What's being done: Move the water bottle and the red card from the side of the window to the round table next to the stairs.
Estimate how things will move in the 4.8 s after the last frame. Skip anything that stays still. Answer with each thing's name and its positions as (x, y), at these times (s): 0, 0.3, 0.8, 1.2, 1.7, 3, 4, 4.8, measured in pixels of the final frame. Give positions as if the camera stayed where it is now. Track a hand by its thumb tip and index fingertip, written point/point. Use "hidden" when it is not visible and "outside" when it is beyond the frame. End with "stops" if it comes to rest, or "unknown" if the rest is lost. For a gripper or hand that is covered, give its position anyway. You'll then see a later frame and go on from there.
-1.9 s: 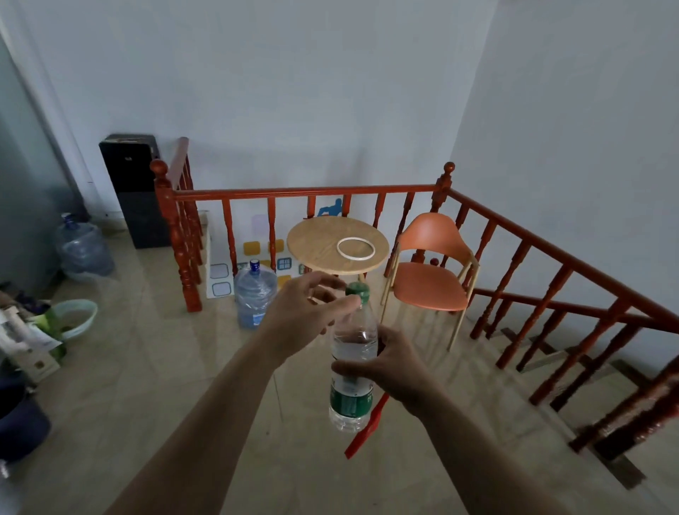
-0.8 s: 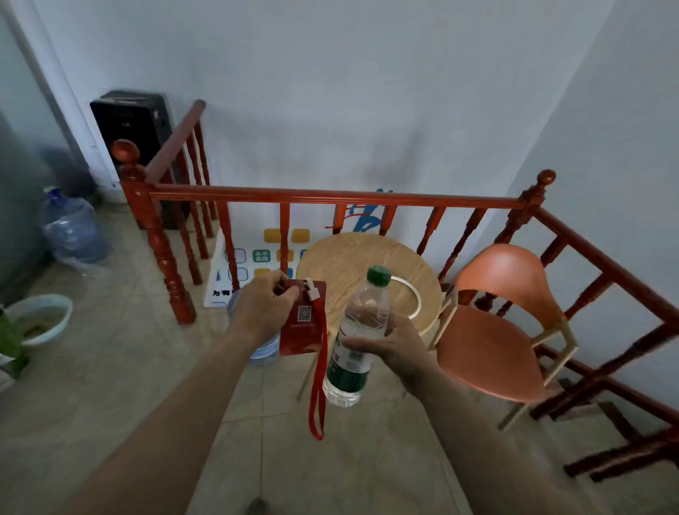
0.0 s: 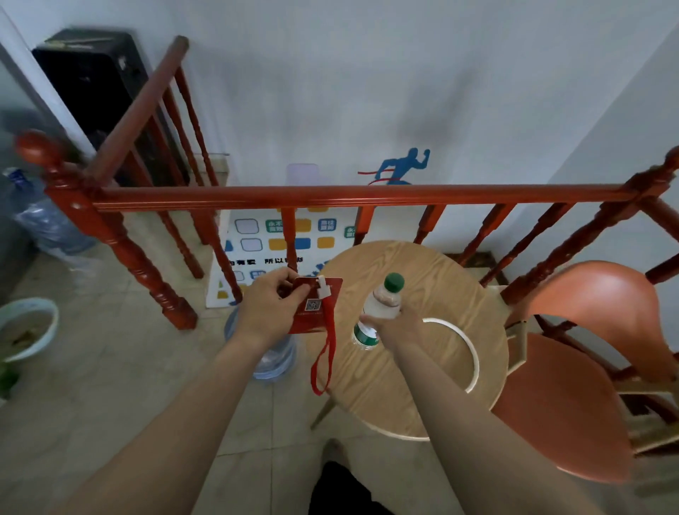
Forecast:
clear water bottle with green cap: (379, 310) (381, 279) (376, 278) stops
red card with lanyard: (315, 305) (339, 270) (340, 263) (324, 263) (277, 228) (351, 200) (349, 195) (375, 321)
left hand: (307, 284)/(307, 290) (323, 257)/(327, 261) (327, 257)/(329, 253) (313, 263)/(312, 256) (277, 214)/(267, 206) (331, 195)/(333, 182) (335, 178)/(336, 197) (349, 326)/(349, 333)
right hand: (359, 316)/(381, 306) (366, 287)/(380, 277) (361, 290)/(379, 276) (379, 283)/(383, 291) (320, 239)/(314, 279) (384, 188)/(347, 195) (370, 197)/(351, 236) (406, 356)/(401, 363)

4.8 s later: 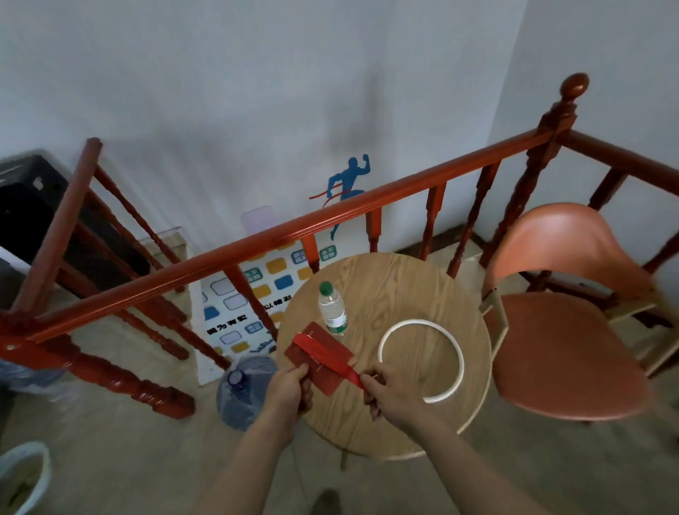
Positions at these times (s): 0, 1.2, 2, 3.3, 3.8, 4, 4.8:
red card with lanyard: (319, 358) (320, 469) hidden hidden hidden hidden hidden
left hand: (302, 369)/(300, 379) outside unknown
right hand: (364, 379)/(360, 389) outside unknown

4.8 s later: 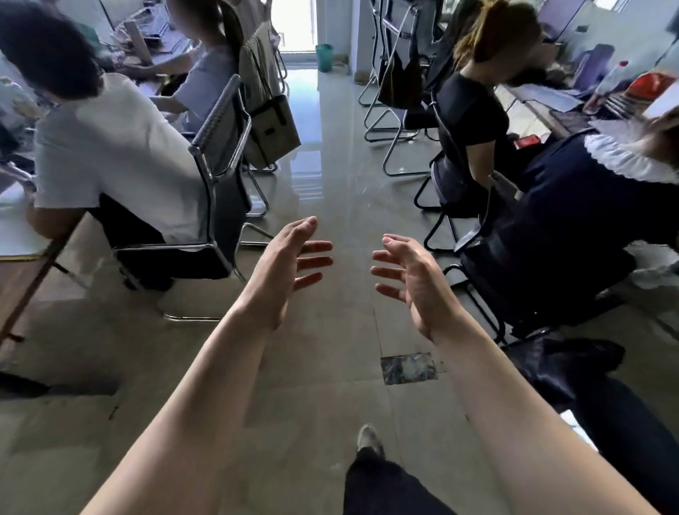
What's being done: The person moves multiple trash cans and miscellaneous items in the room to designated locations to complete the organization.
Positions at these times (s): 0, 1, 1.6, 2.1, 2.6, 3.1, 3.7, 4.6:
left hand: (314, 219)/(322, 218) (302, 66)/(306, 78) (310, 30)/(313, 45) (313, 4)/(315, 20) outside/(304, 7) outside outside outside
right hand: (386, 241)/(380, 239) (348, 80)/(345, 88) (340, 43)/(339, 50) (341, 14)/(338, 22) (327, 2)/(325, 9) outside outside outside

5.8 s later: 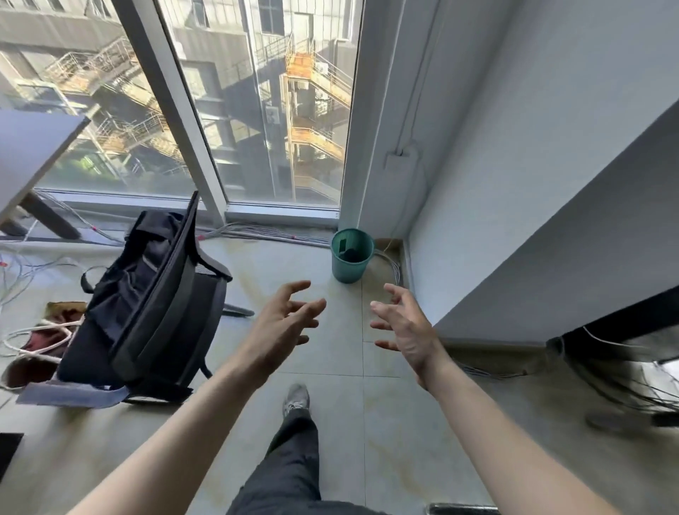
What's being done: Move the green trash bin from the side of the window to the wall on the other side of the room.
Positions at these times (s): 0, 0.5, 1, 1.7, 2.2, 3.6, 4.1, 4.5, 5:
green trash bin: (351, 255) (351, 255) (351, 255) (351, 255) (354, 253) (389, 147) (427, 175) (429, 242) (379, 399)
left hand: (327, 301)/(314, 282) (325, 193)/(316, 194) (348, 184)/(341, 181) (343, 240)/(338, 241) (337, 246)/(333, 245) (371, 87)/(369, 98) (428, 111)/(423, 116) (460, 172)/(453, 179) (465, 345)/(446, 346)
right hand: (372, 301)/(383, 286) (359, 210)/(376, 204) (379, 187)/(389, 189) (366, 241)/(375, 246) (370, 251)/(375, 251) (438, 117)/(429, 130) (474, 165)/(456, 178) (459, 259)/(447, 257) (351, 467)/(346, 455)

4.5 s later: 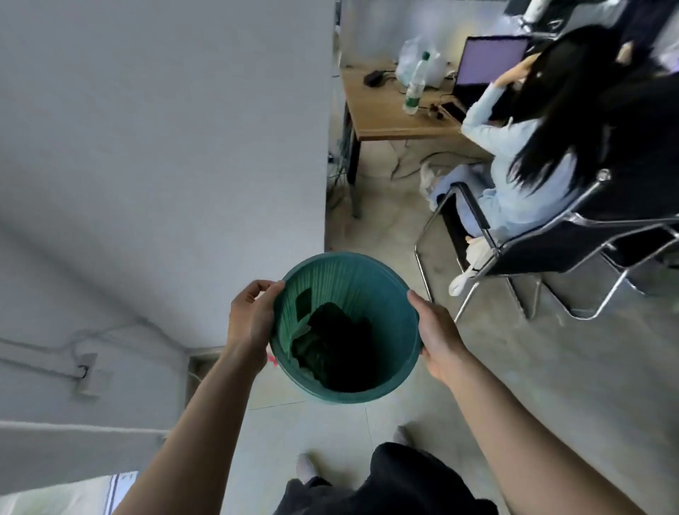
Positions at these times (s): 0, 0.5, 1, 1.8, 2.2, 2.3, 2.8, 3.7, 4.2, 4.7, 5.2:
green trash bin: (345, 327) (567, 379) outside outside outside outside outside outside outside outside outside
left hand: (290, 284)/(293, 294) (543, 299)/(539, 316) outside outside outside outside outside outside outside outside outside
right hand: (417, 296)/(401, 308) outside/(641, 402) outside outside outside outside outside outside outside outside outside

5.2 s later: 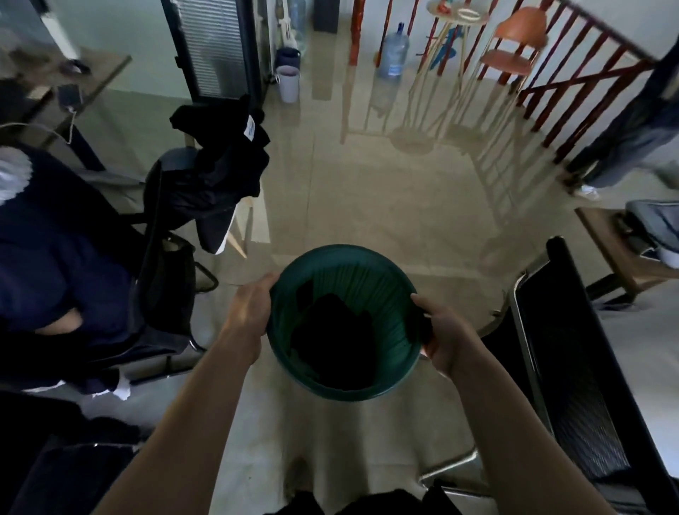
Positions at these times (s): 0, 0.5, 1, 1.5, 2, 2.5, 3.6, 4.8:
green trash bin: (345, 322) (375, 197) (388, 125) (368, 68) (364, 46) (368, 14) outside outside
left hand: (279, 267)/(294, 285) (330, 150)/(335, 167) (349, 86)/(352, 100) (334, 39)/(341, 51) (337, 18)/(341, 30) outside/(348, 1) outside outside
right hand: (407, 295)/(397, 306) (419, 185)/(415, 190) (427, 106)/(422, 116) (398, 59)/(398, 64) (389, 37)/(389, 43) (388, 10)/(388, 15) outside outside

